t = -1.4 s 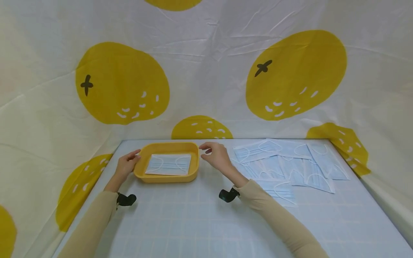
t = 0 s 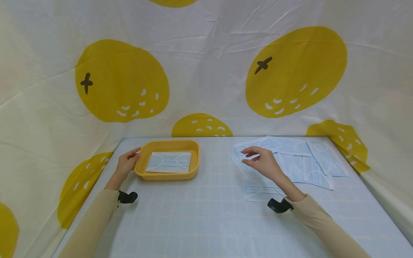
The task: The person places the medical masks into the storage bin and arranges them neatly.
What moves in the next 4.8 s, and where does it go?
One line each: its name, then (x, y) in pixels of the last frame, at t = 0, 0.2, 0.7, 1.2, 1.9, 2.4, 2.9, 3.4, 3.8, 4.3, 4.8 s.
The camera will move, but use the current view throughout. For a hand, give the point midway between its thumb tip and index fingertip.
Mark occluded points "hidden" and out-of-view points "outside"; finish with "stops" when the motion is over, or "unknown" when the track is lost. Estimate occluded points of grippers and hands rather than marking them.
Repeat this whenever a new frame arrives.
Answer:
right hand: (242, 158) (250, 160) (264, 165) (277, 170) (288, 176) (289, 180) (288, 182) (289, 183) (289, 182) (289, 179) (289, 174)

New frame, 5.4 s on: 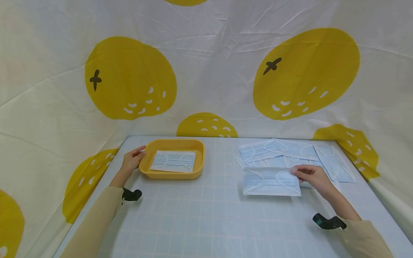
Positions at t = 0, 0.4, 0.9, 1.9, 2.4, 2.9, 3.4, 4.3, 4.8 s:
light blue medical mask: (271, 181) (266, 176) (256, 172) (233, 159) (221, 157) (210, 155) (201, 155) (186, 153) (180, 152)
right hand: (294, 171) (289, 167) (279, 163) (255, 152) (243, 150) (232, 147) (223, 147) (207, 144) (199, 143)

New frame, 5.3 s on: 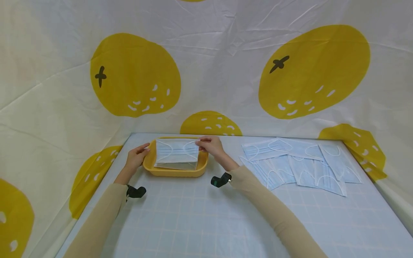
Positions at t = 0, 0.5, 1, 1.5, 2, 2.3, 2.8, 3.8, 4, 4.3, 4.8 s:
right hand: (195, 141) (191, 143) (189, 144) (189, 146) (190, 147) (190, 148) (190, 148) (196, 143) (200, 141) (209, 141) (223, 141)

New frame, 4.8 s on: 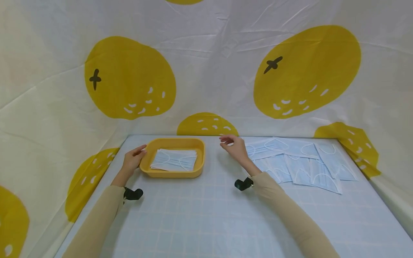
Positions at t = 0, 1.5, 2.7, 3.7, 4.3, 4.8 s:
right hand: (220, 141) (266, 143) (275, 140) stops

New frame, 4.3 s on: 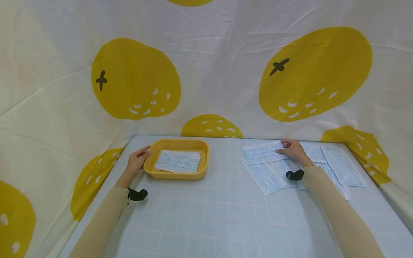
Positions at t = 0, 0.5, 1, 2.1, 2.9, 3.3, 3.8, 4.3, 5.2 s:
light blue medical mask: (266, 152) (266, 152) (266, 152) (267, 155) (267, 156) (266, 157) (266, 157) (265, 155) (256, 154)
right hand: (280, 147) (282, 146) (284, 145) (287, 147) (288, 150) (289, 151) (289, 150) (289, 149) (279, 145)

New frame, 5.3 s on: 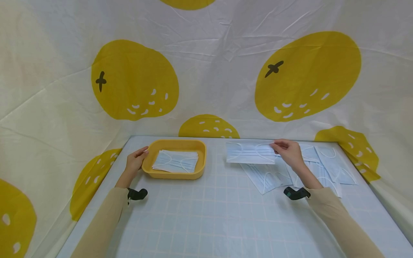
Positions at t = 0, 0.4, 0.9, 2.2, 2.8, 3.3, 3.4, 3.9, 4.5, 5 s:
light blue medical mask: (251, 152) (246, 149) (235, 144) (199, 149) (189, 152) (182, 153) (180, 154) (175, 155) (174, 156) (175, 159)
right hand: (273, 144) (268, 140) (256, 136) (219, 141) (208, 143) (199, 146) (198, 146) (193, 147) (190, 148) (189, 151)

